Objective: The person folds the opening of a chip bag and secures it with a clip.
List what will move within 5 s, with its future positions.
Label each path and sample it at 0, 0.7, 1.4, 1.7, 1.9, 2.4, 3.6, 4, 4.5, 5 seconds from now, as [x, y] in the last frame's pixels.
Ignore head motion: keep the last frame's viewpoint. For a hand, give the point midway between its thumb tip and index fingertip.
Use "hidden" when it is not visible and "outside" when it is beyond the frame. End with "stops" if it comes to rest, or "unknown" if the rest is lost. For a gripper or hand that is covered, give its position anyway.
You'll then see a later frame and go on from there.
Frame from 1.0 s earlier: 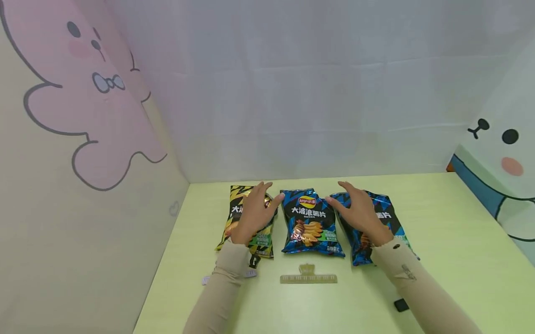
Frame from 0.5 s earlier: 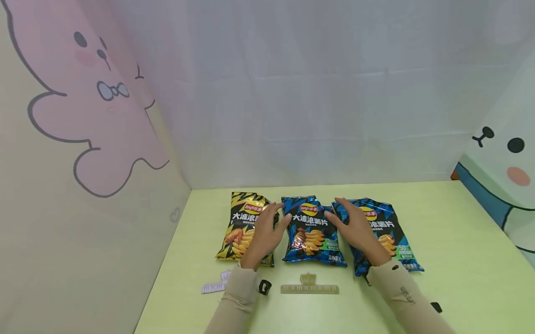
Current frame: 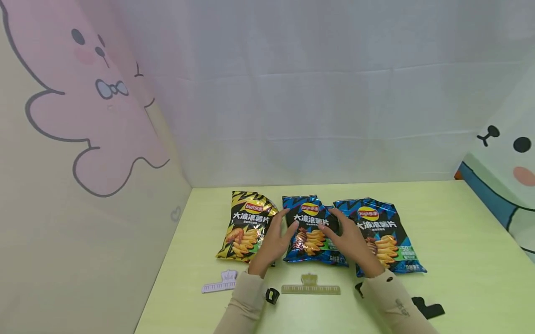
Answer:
left hand: [292, 214] [296, 221] [297, 223] [298, 224] [299, 224] [301, 224] [292, 221] [291, 221] [289, 218] [289, 214]
right hand: [324, 217] [321, 227] [326, 226] [328, 225] [330, 224] [331, 224] [336, 222] [338, 221] [336, 221] [333, 225]

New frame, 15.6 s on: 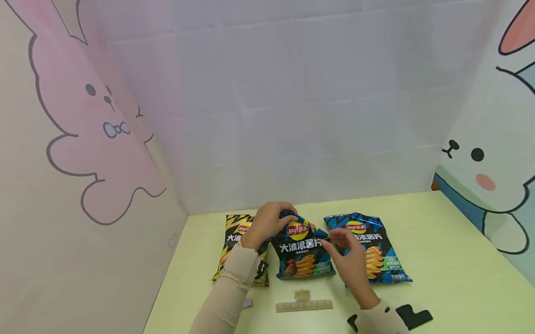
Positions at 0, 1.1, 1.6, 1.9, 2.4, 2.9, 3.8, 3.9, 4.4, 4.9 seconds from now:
translucent beige bag clip: [303, 302] [303, 302] [301, 302] [299, 295] [304, 278] [308, 263] [319, 233] [319, 231] [313, 222] [316, 225]

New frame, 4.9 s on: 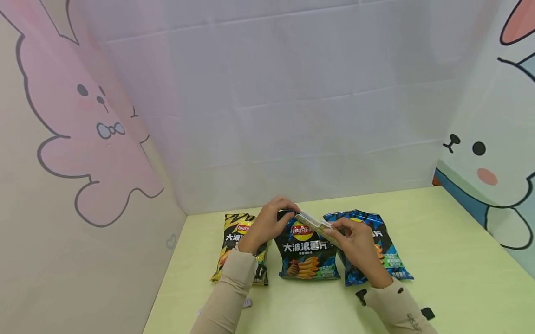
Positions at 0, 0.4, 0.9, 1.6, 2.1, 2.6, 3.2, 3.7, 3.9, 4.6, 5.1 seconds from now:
translucent beige bag clip: [315, 224] [315, 226] [315, 225] [313, 226] [314, 226] [312, 224] [314, 221] [315, 216] [314, 214] [311, 212] [309, 212]
left hand: [296, 214] [294, 211] [292, 208] [291, 210] [291, 209] [287, 205] [278, 222] [284, 235] [286, 238] [284, 241] [283, 242]
right hand: [325, 230] [322, 229] [320, 227] [320, 225] [319, 224] [317, 221] [317, 216] [317, 211] [317, 209] [314, 206] [312, 206]

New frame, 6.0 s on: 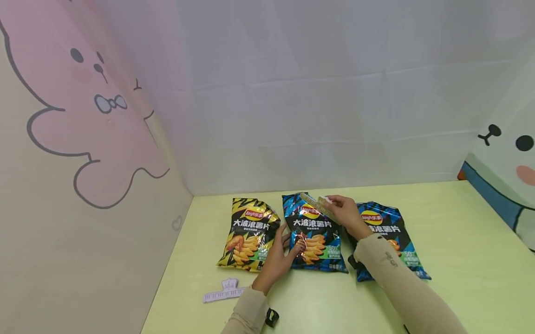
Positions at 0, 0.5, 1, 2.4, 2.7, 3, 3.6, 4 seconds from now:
left hand: [291, 233] [293, 235] [292, 237] [301, 229] [302, 227] [303, 226] [307, 226] [312, 227]
right hand: [324, 200] [324, 202] [321, 207] [330, 203] [333, 204] [341, 206] [352, 209] [360, 208]

